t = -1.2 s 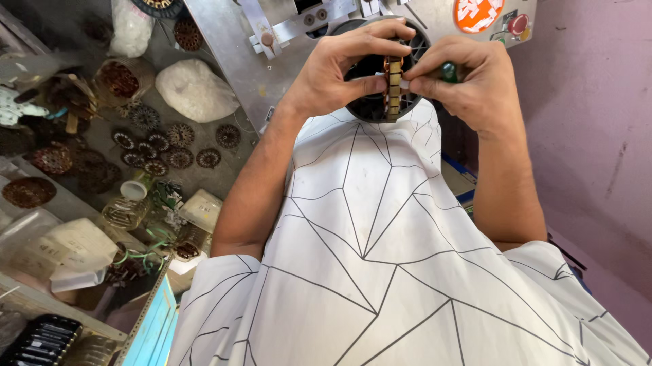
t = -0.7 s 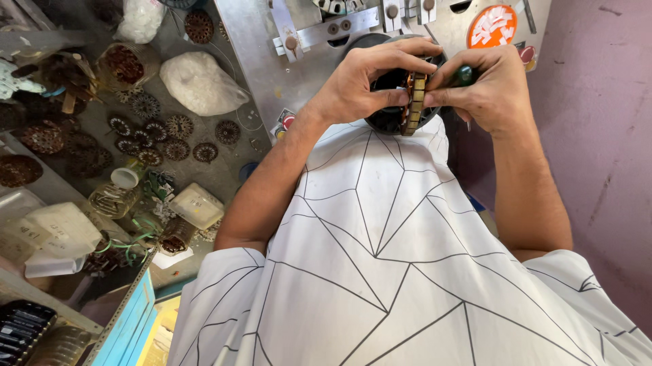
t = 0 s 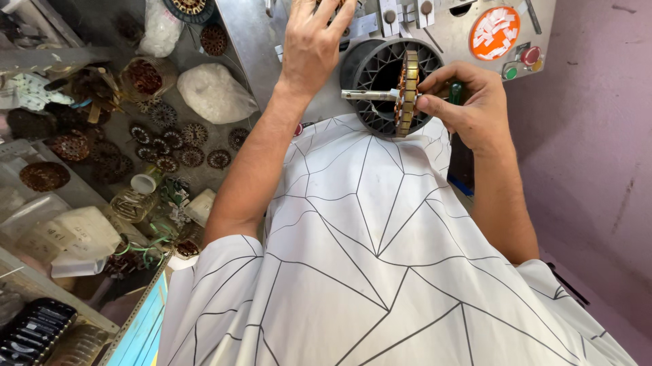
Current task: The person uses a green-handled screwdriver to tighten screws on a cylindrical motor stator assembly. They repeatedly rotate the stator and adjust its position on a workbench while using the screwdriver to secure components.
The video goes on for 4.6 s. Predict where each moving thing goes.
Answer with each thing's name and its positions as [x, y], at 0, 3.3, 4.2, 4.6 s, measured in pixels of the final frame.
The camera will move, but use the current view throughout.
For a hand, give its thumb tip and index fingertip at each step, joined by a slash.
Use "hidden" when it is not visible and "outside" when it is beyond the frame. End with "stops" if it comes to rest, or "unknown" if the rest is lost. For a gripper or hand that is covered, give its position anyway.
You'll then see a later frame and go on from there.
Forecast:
copper-wound stator with steel shaft: [406, 95] [402, 79] stops
green-handled screwdriver: [455, 96] hidden outside outside
left hand: [337, 17]/outside [353, 23]/outside [310, 122]/[295, 109] [307, 121]/[298, 109]

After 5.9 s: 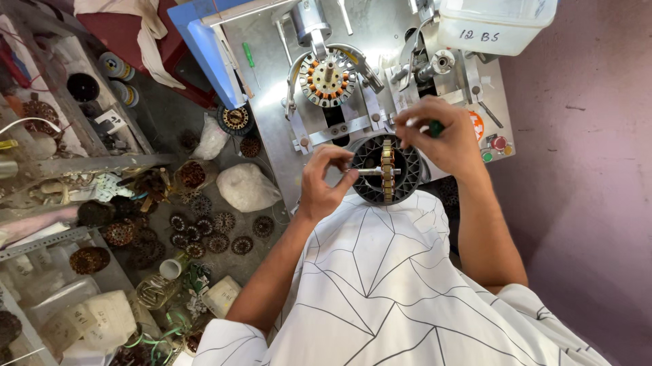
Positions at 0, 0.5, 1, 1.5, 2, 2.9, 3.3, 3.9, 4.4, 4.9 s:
copper-wound stator with steel shaft: [387, 171] [387, 172] [388, 172] [389, 173] [391, 175] [396, 172] [395, 166] [393, 166] [391, 164] [394, 159]
green-handled screwdriver: [433, 129] [429, 172] [431, 170] [427, 154] [426, 162] [474, 165] [448, 185] [407, 190] [408, 176] [428, 184]
left hand: [354, 172]/[348, 158] [384, 176]/[392, 151] [381, 172]/[389, 147] [381, 174]/[389, 148] [383, 175]/[391, 151] [398, 203]/[405, 142] [399, 199]/[404, 137] [402, 192]/[402, 137] [397, 194]/[401, 136] [397, 179]/[394, 137]
right hand: [397, 133]/[395, 121] [397, 179]/[399, 167] [398, 177]/[400, 163] [399, 170]/[401, 160] [400, 174]/[402, 164] [483, 162]/[503, 150] [431, 181]/[488, 174] [401, 184]/[415, 181] [403, 174]/[415, 163] [414, 179]/[453, 183]

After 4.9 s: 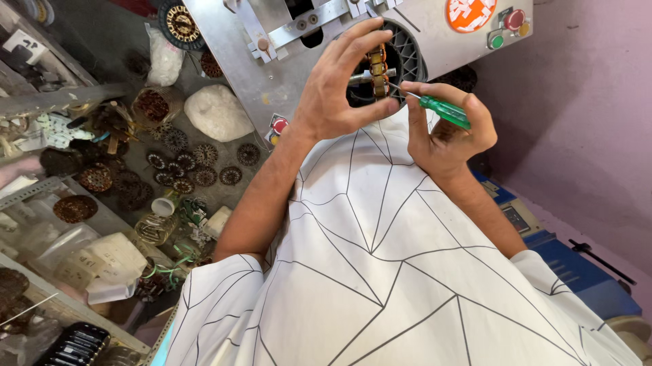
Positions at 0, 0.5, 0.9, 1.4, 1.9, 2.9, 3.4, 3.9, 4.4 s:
copper-wound stator with steel shaft: [379, 73] [402, 63] [405, 57] [404, 52] [422, 61] [380, 113] [321, 134] stops
green-handled screwdriver: [430, 103] [431, 108] [456, 81] [457, 57] [468, 66] [508, 13] [455, 104] [427, 114] [442, 109]
small white insulation piece: hidden hidden hidden hidden hidden hidden [407, 90] [395, 105] [397, 101]
left hand: [388, 99]/[379, 37] [375, 84]/[391, 39] [378, 81]/[394, 42] [386, 84]/[397, 46] [376, 86]/[394, 49] [374, 76]/[381, 43] [398, 97]/[396, 89] [382, 107]/[387, 103] [390, 108]/[388, 95]
right hand: [410, 97]/[466, 99] [412, 96]/[449, 116] [431, 74]/[482, 67] [438, 59]/[488, 32] [452, 61]/[500, 45] [495, 6]/outside [412, 93]/[418, 81] [402, 100]/[404, 96] [406, 104]/[412, 94]

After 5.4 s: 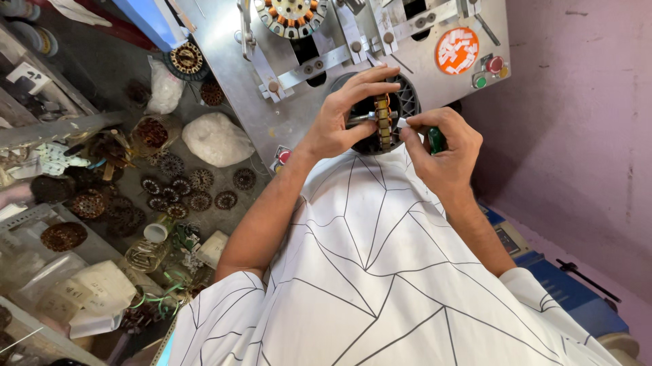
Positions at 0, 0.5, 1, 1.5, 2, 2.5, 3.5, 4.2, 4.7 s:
copper-wound stator with steel shaft: [383, 118] [389, 115] [388, 115] [382, 120] [384, 127] [385, 135] [372, 124] stops
green-handled screwdriver: [435, 140] [418, 142] [414, 135] [431, 108] [428, 102] [416, 117] [437, 119] [409, 125] [430, 103]
left hand: [369, 127]/[394, 90] [382, 126]/[391, 101] [384, 121]/[392, 101] [379, 126]/[391, 98] [381, 132]/[392, 103] [374, 134]/[384, 109] [389, 154]/[389, 85] [367, 131]/[377, 103] [369, 123]/[381, 103]
right hand: [406, 128]/[413, 122] [398, 123]/[405, 117] [398, 124]/[399, 116] [398, 122]/[402, 111] [398, 123]/[404, 112] [393, 129]/[394, 115] [418, 123]/[475, 103] [391, 127]/[421, 125] [410, 107]/[451, 89]

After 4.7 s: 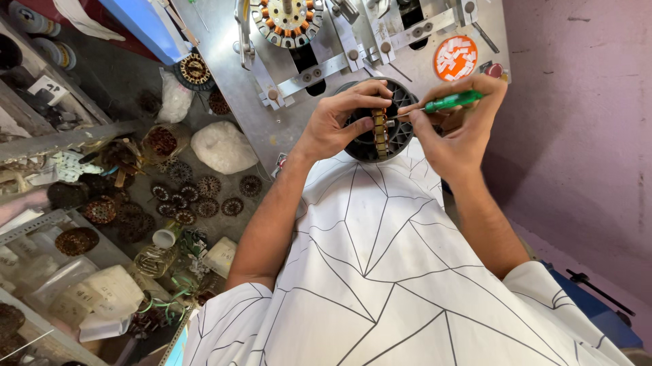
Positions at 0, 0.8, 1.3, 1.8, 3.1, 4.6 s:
copper-wound stator with steel shaft: [380, 128] [389, 124] [398, 116] [398, 116] [398, 116] [387, 125]
green-handled screwdriver: [435, 105] [477, 57] [469, 72] [470, 84] [471, 89] [481, 63]
white stator with orange coils: [288, 15] [288, 15] [300, 34] [306, 32] [299, 18] [296, 16]
left hand: [375, 126]/[387, 105] [379, 125]/[390, 103] [320, 71]/[313, 37] [338, 60]/[326, 24] [331, 43]/[318, 6] [377, 104]/[377, 94]
right hand: [416, 109]/[456, 91] [468, 52]/[468, 43] [456, 70]/[459, 61] [457, 80]/[459, 72] [457, 84]/[460, 78] [465, 55]/[472, 51]

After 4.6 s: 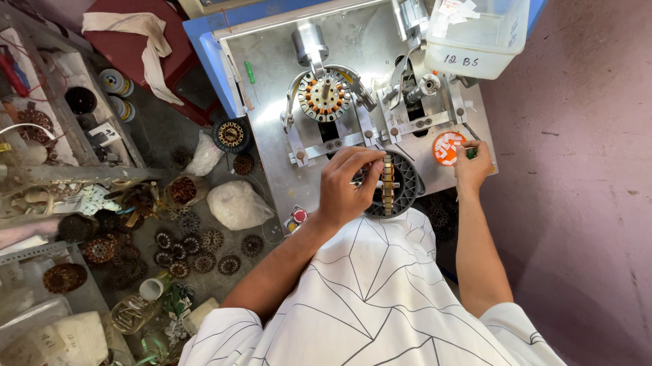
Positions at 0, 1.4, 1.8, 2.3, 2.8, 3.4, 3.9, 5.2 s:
copper-wound stator with steel shaft: [388, 184] [391, 171] [393, 177] [394, 184] [395, 181] [393, 182] [393, 186] [395, 172]
green-handled screwdriver: [471, 154] [422, 202] [426, 196] [424, 200] [418, 200] [422, 187] [431, 178] [441, 193]
left hand: [382, 163]/[382, 155] [393, 192]/[397, 186] [376, 179]/[387, 155] [389, 190]/[401, 170] [389, 191]/[402, 167] [390, 184]/[401, 167] [388, 188]/[399, 168] [395, 199]/[401, 148]
right hand: [458, 146]/[464, 144] [408, 195]/[408, 188] [407, 186]/[413, 179] [406, 188]/[409, 181] [405, 187]/[408, 180] [406, 191]/[409, 182] [405, 189]/[409, 180] [425, 190]/[470, 187]

